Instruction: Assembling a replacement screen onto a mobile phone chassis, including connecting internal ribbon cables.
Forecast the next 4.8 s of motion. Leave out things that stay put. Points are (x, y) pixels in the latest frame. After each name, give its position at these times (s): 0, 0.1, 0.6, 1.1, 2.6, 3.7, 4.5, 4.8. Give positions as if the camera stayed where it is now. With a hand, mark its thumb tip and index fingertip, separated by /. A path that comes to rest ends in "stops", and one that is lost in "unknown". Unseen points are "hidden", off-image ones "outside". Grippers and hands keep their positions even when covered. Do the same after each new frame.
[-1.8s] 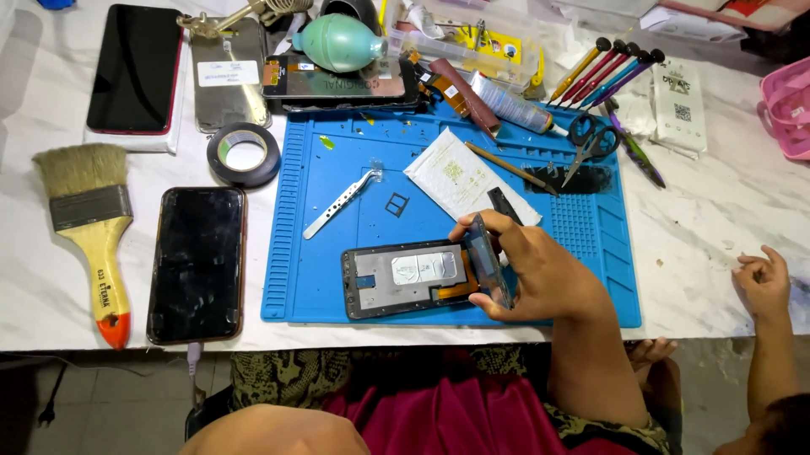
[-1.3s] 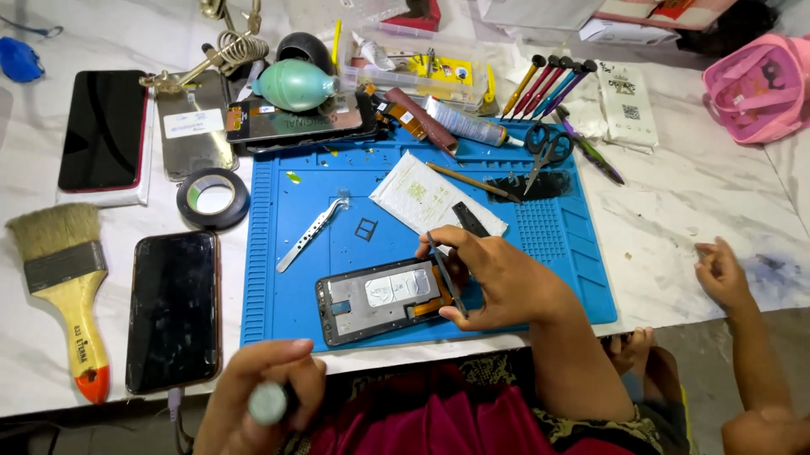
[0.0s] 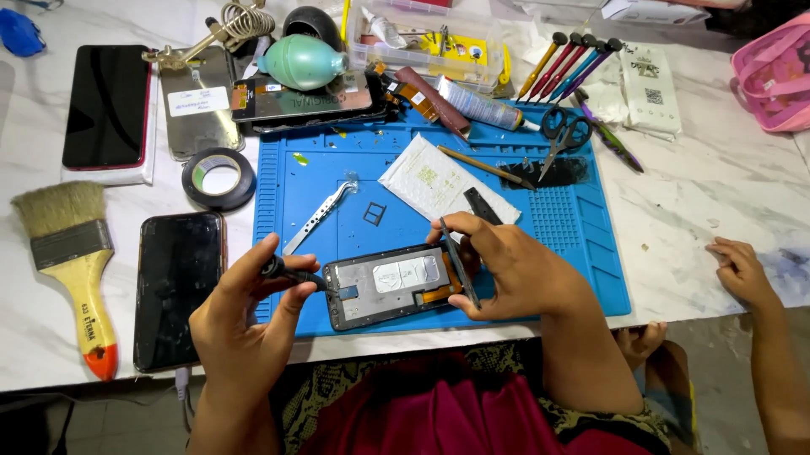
dark metal precision screwdriver: (294, 273) (291, 270) (316, 265) (317, 266) (318, 258) (331, 272) (332, 273) (336, 276)
left hand: (309, 285)/(271, 240) (304, 278)/(270, 237) (323, 275)/(310, 242) (321, 271)/(309, 242) (319, 264)/(308, 230) (327, 268)/(329, 244) (344, 280)/(325, 238) (333, 276)/(344, 255)

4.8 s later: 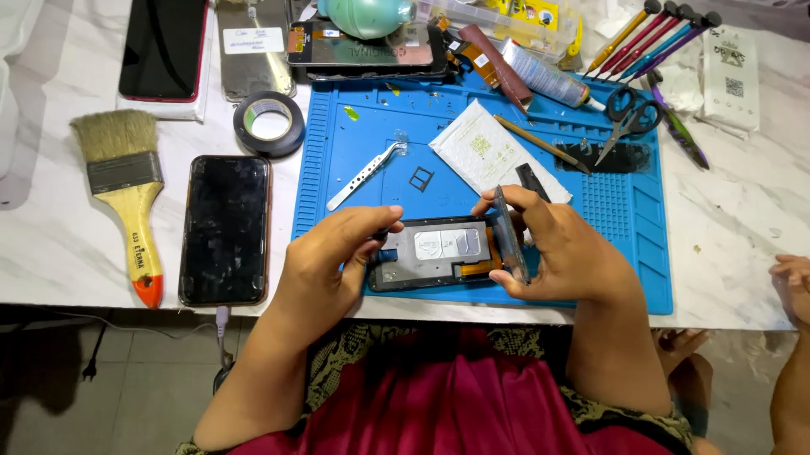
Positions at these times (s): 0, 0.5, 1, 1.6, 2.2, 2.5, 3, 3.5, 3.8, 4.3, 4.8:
dark metal precision screwdriver: (380, 236) (380, 199) (367, 208) stops
black replacement phone screen: (509, 235) (511, 238) (463, 257) (435, 253) (426, 260) (414, 255) (408, 253) (407, 252) (406, 253) (404, 253) (415, 251)
left hand: (384, 234)/(402, 212) (361, 204)/(350, 222) (337, 207)/(360, 189) (345, 255)/(360, 212) (320, 251)/(326, 246) (324, 238)/(324, 240) (323, 247)/(328, 243) (329, 244)/(329, 250) (338, 249)/(329, 250) (342, 252)/(333, 240) (340, 264)/(352, 227)
right hand: (493, 271)/(483, 195) (495, 273)/(488, 197) (475, 283)/(448, 210) (443, 292)/(424, 217) (427, 302)/(413, 221) (420, 303)/(410, 222) (419, 303)/(410, 221) (418, 307)/(411, 219) (417, 309)/(409, 219) (417, 302)/(408, 219) (437, 283)/(428, 202)

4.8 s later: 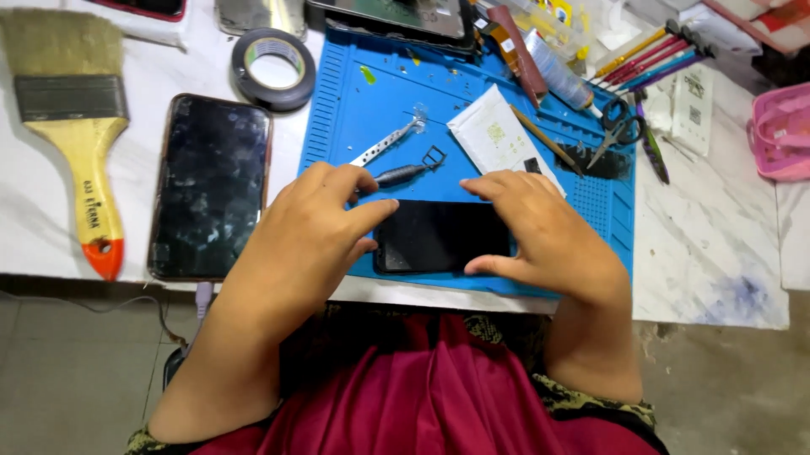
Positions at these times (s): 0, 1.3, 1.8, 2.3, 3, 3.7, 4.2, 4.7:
black replacement phone screen: (444, 236) (452, 235) (453, 245) (438, 212) (444, 196) (457, 229) (473, 238) (476, 233)
left hand: (360, 244)/(385, 204) (387, 275)/(412, 199) (392, 285)/(398, 229) (411, 272)/(418, 218) (422, 272)/(450, 207) outside (397, 298)/(405, 222) (404, 287)/(415, 194)
right hand: (465, 272)/(464, 187) (492, 272)/(487, 208) (479, 271)/(462, 199) (461, 202)/(434, 161) (459, 242)/(438, 155) (474, 275)/(461, 187) (486, 286)/(471, 194) (491, 282)/(478, 188)

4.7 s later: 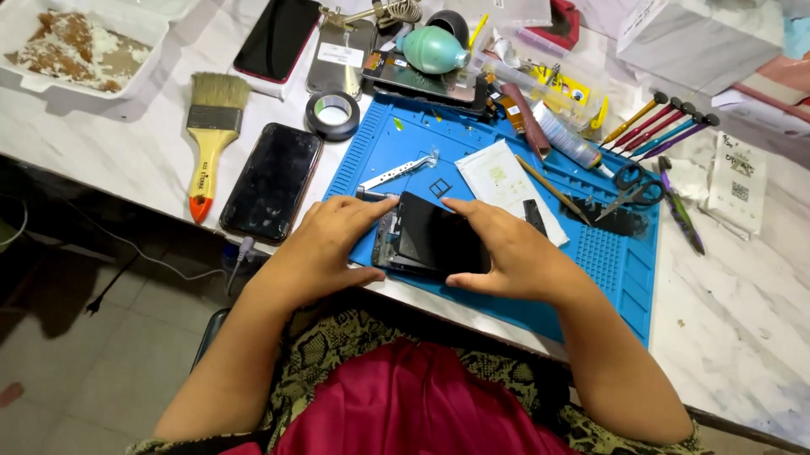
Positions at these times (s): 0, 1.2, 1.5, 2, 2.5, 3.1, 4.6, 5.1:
phone chassis with silver inner plate: (395, 240) (435, 235) (421, 237) (409, 238) (428, 245) (458, 233) (432, 215) (419, 213)
black replacement phone screen: (439, 236) (483, 217) (493, 228) (508, 228) (496, 236) (500, 229) (473, 217) (475, 213)
left hand: (381, 278)/(393, 198) (420, 274)/(405, 193) (415, 284)/(396, 204) (404, 287)/(383, 210) (410, 295)/(386, 212) (422, 247)/(430, 187) (406, 189)/(443, 146) (394, 190)/(433, 145)
right hand: (449, 282)/(444, 201) (481, 278)/(464, 192) (479, 282)/(468, 199) (489, 283)/(482, 203) (480, 287)/(477, 206) (489, 282)/(478, 203) (443, 263)/(474, 181) (444, 259)/(473, 185)

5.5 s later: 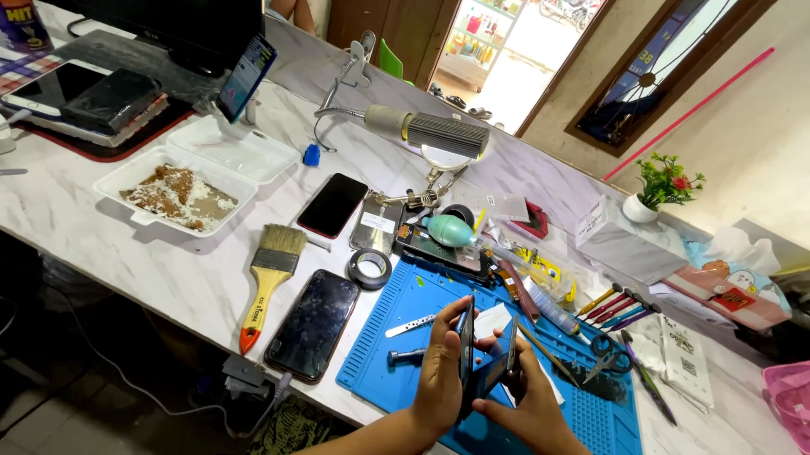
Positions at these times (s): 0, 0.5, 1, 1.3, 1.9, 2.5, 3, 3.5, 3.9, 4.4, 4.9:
phone chassis with silver inner plate: (467, 355) (466, 346) (472, 343) (473, 340) (475, 337) (474, 335) (473, 333) (476, 334) (473, 332) (460, 330) (459, 334)
black replacement phone screen: (495, 360) (494, 358) (493, 353) (489, 355) (486, 352) (494, 349) (499, 348) (487, 350) (483, 349) (485, 357) (489, 362)
left hand: (448, 334)/(469, 301) (444, 333)/(464, 302) (448, 332)/(466, 306) (451, 333)/(467, 303) (453, 331)/(465, 302) (447, 327)/(460, 301) (438, 332)/(450, 300) (452, 346)/(465, 311) (452, 347)/(465, 315) (422, 337)/(442, 306) (411, 339)/(436, 305)
right hand: (471, 403)/(494, 332) (470, 401)/(492, 331) (469, 398)/(494, 327) (466, 399)/(493, 329) (469, 395)/(493, 327) (472, 392)/(504, 325) (475, 390)/(505, 323) (468, 393)/(497, 321) (468, 390)/(495, 325) (468, 396)/(505, 330) (472, 399)/(515, 333)

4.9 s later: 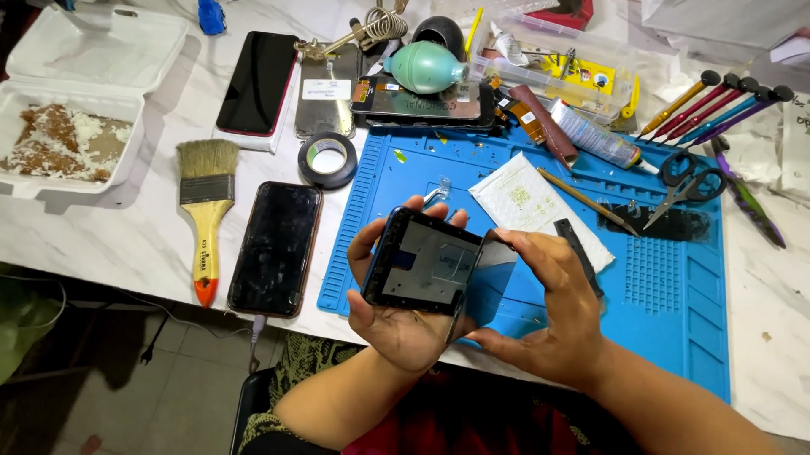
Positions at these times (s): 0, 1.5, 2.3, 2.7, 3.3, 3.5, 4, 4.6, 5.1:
phone chassis with silver inner plate: (425, 264) (430, 269) (428, 270) (426, 272) (427, 271) (427, 271) (427, 272) (407, 276) (407, 274)
black replacement phone screen: (483, 286) (493, 316) (500, 321) (504, 323) (501, 322) (501, 322) (491, 314) (453, 281) (449, 276)
left hand: (351, 293)/(381, 232) (337, 293)/(367, 229) (332, 295)/(366, 232) (331, 296)/(366, 233) (330, 296)/(365, 230) (333, 295)/(364, 229) (337, 295)/(367, 232) (362, 315)/(396, 244) (369, 315)/(400, 244)
right hand: (468, 332)/(516, 240) (469, 350)/(532, 267) (471, 351)/(538, 274) (471, 354)/(541, 275) (471, 353)/(537, 276) (470, 352)/(535, 275) (468, 350)/(519, 270) (447, 330)/(474, 260) (448, 326)/(470, 256)

